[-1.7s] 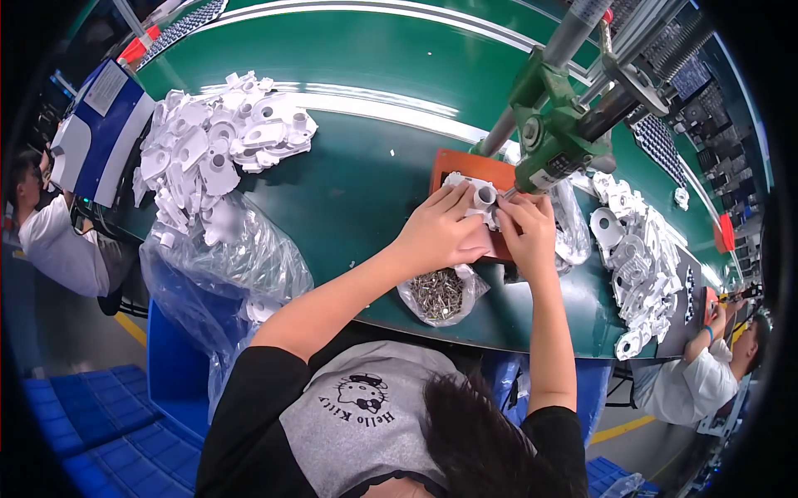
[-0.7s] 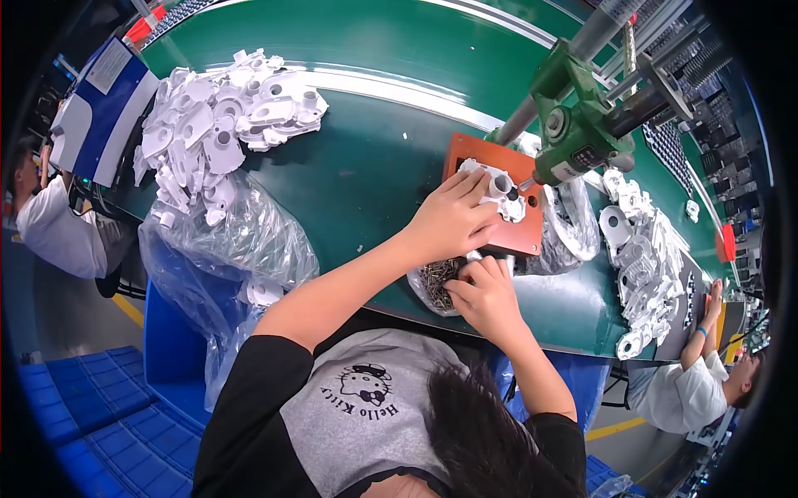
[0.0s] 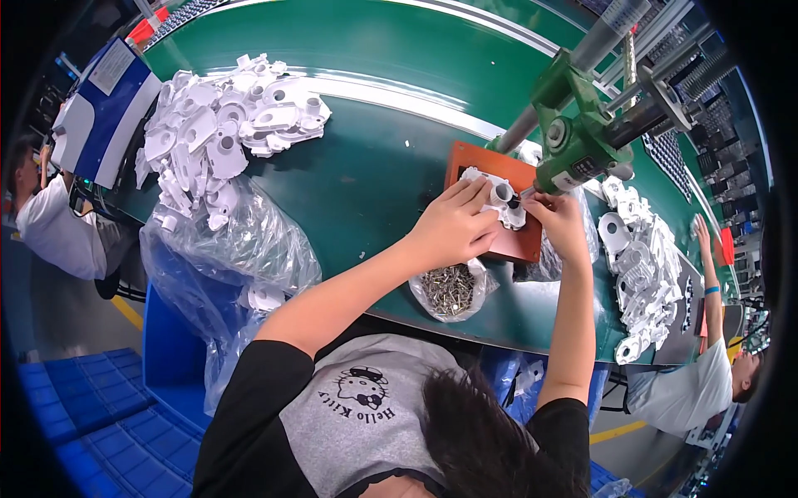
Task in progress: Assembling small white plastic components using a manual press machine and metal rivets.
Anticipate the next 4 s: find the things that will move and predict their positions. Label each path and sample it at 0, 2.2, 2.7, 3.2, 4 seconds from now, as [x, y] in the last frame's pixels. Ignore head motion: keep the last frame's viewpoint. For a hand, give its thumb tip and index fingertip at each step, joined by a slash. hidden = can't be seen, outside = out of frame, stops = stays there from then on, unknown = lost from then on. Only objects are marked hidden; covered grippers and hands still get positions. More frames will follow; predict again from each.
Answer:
white plastic housing assembly: [499, 198] [541, 205] [473, 132] [425, 56] [425, 56]
press lever with red knob: [630, 59] [709, 227] [633, 51] stops
white plastic cover plate: hidden hidden hidden [283, 92] [359, 145]
left hand: [490, 231]/[492, 212] [487, 217]/[490, 178] [470, 146]/[462, 120] [286, 118]/[261, 107] [345, 136]/[326, 140]
right hand: [526, 203]/[526, 201] [739, 259]/[742, 222] [603, 226]/[620, 209] [611, 230]/[618, 214] [554, 243]/[570, 218]

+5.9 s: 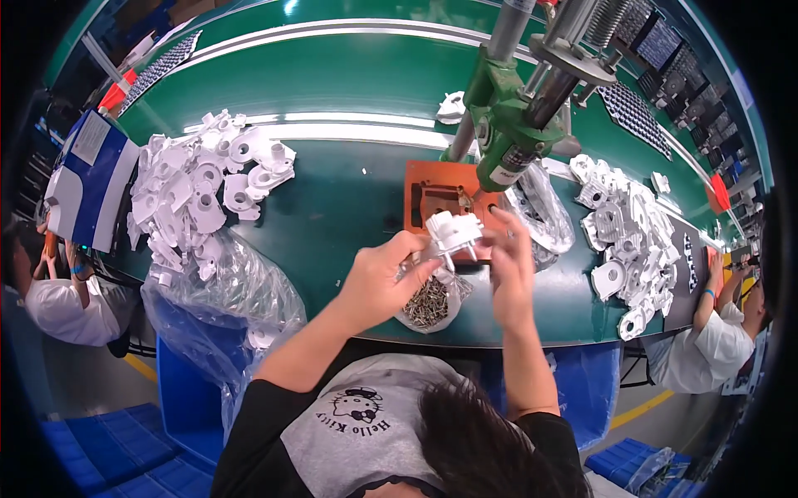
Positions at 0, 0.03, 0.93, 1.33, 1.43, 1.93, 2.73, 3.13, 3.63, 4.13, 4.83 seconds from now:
white plastic housing with socket: [454, 230] [448, 230] [458, 207] stops
small metal rivet: hidden hidden hidden hidden hidden hidden hidden [438, 275] [495, 222] [486, 202] [480, 206]
left hand: [434, 266]/[425, 247] [432, 262]/[425, 244] [455, 239]/[453, 220] [454, 235]/[447, 226] [454, 235]/[448, 226] [455, 227]/[451, 216] [450, 223]/[456, 208] [449, 223]/[450, 211] stops
right hand: [497, 244]/[500, 208] [506, 233]/[507, 204] [528, 189]/[527, 182] [490, 203]/[491, 196] [482, 212]/[483, 204] [497, 226]/[496, 207] [429, 295]/[427, 284] [447, 279]/[444, 275] [498, 222]/[499, 224] [485, 200]/[487, 198] [484, 213]/[484, 203]

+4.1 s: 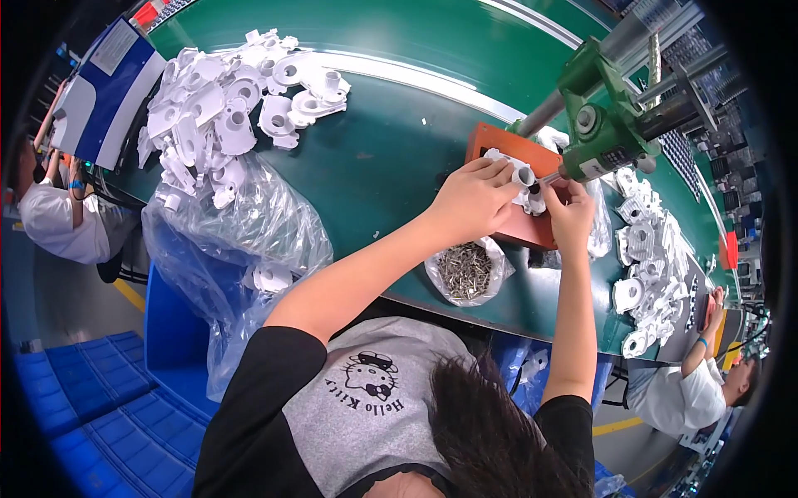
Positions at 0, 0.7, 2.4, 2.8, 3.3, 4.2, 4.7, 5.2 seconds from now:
press lever with red knob: [655, 60] [655, 60] [696, 199] [675, 257] [660, 49] stops
white plastic housing with socket: [521, 182] [521, 172] [533, 171] [564, 193] [531, 154] [578, 52] [578, 52] hidden
white plastic cover plate: hidden hidden hidden hidden hidden [354, 75] [380, 78] [430, 112]
white plastic housing with socket: hidden [628, 295] [628, 295] [628, 295] [627, 297] [627, 302] [568, 241] [539, 237]
white plastic cover plate: hidden hidden hidden hidden hidden [349, 104] [388, 111] [401, 99]
left hand: [508, 199]/[511, 188] [510, 201]/[508, 188] [504, 196]/[505, 187] [503, 188]/[507, 161] [499, 152]/[493, 127] [354, 69]/[342, 57] [370, 70]/[357, 65] [411, 88]/[415, 95]
right hand: [544, 183]/[545, 181] [541, 196]/[543, 185] [743, 321]/[751, 289] [674, 385]/[661, 368] [678, 249]/[682, 232] [624, 303]/[624, 298] [559, 249]/[568, 226] [547, 257]/[549, 212]

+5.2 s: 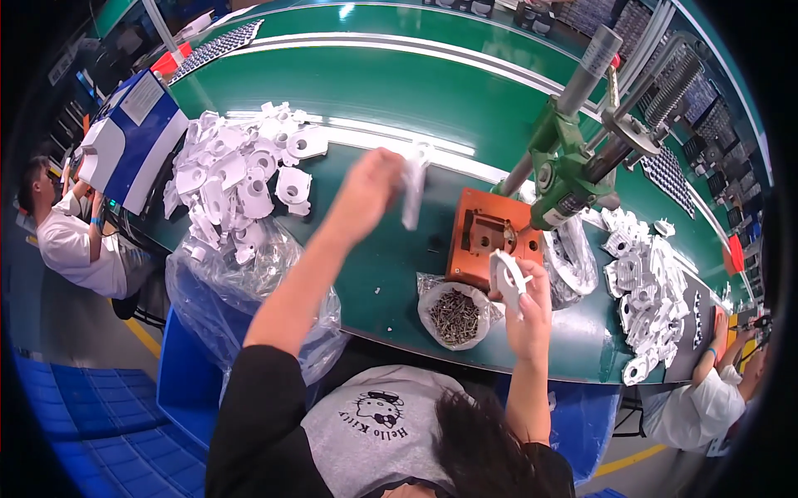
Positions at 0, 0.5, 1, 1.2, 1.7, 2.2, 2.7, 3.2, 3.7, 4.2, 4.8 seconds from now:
white plastic cover plate: [414, 184] [478, 298] [493, 279] [487, 267] hidden hidden hidden hidden hidden hidden hidden
white plastic housing with socket: [509, 280] [468, 276] [503, 250] [498, 251] [505, 234] stops
left hand: [397, 165]/[401, 170] [451, 266]/[455, 266] [476, 285]/[467, 254] [472, 279]/[469, 261] [491, 251]/[492, 242] [491, 259]/[487, 244] [496, 281]/[489, 253] [499, 275]/[495, 243] stops
right hand: [519, 297]/[522, 258] [457, 312]/[487, 254] [487, 302]/[523, 244] [528, 289]/[544, 250] [569, 261]/[570, 255] [563, 247]/[568, 244] [518, 245]/[523, 241] [524, 236]/[527, 234] [515, 255]/[517, 236] [513, 289]/[514, 273] [468, 339]/[465, 330]

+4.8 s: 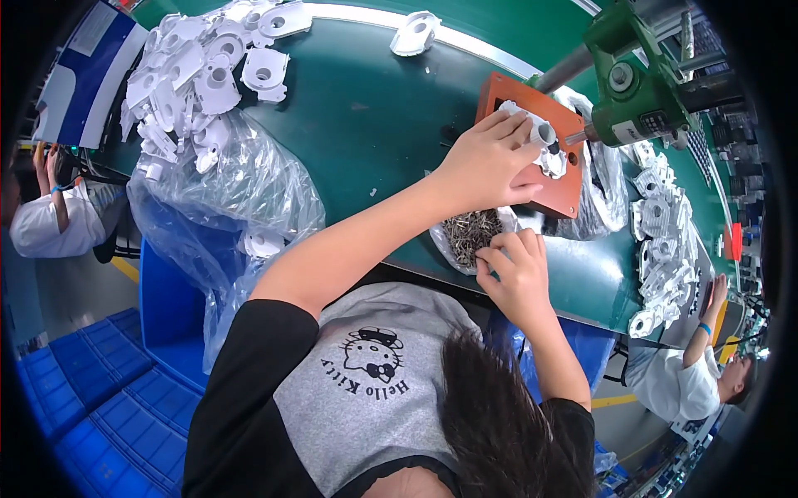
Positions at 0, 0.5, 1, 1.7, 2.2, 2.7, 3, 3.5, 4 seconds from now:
press lever with red knob: [687, 40] [687, 40] [687, 40] hidden hidden [742, 152] hidden hidden hidden
white plastic housing with socket: [539, 138] [541, 139] [536, 132] [546, 118] [573, 117] [591, 164] [609, 152] outside outside
white plastic cover plate: [415, 34] [415, 34] [415, 34] [415, 34] [415, 34] [415, 34] [415, 34] [398, 25] [402, 83]
small metal rivet: [478, 255] [566, 151] [558, 147] hidden hidden hidden hidden hidden hidden
left hand: [536, 185]/[528, 151] [534, 185]/[535, 149] [531, 185]/[530, 149] [535, 176]/[529, 147] [527, 166]/[524, 133] [521, 152]/[526, 111] [522, 132]/[523, 94] [428, 34]/[400, 12] [400, 30]/[396, 45]
right hand: [485, 262]/[484, 253] [571, 156]/[570, 155] [564, 146]/[565, 138] [625, 105]/[625, 102] unknown

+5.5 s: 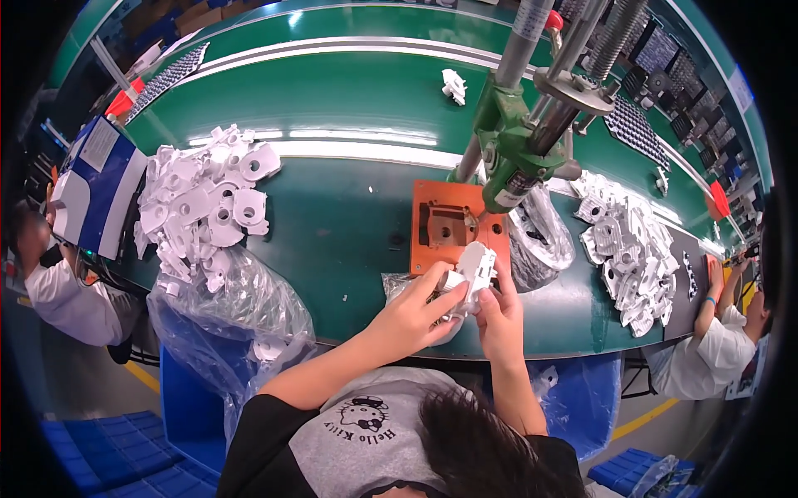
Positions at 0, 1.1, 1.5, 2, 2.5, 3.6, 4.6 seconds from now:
white plastic housing with socket: [478, 271] [467, 284] [476, 298] [464, 224] stops
left hand: [451, 322]/[464, 285] [458, 339]/[469, 301] [449, 332]/[464, 303] [452, 241]/[454, 231] [461, 270]/[456, 240] [457, 274]/[458, 240] [463, 265]/[457, 240]
right hand: [480, 288]/[489, 254] [482, 289]/[470, 267] [504, 278]/[470, 268] [537, 235]/[536, 225] [535, 228]/[537, 223] [482, 255]/[482, 232] [438, 323]/[436, 319]

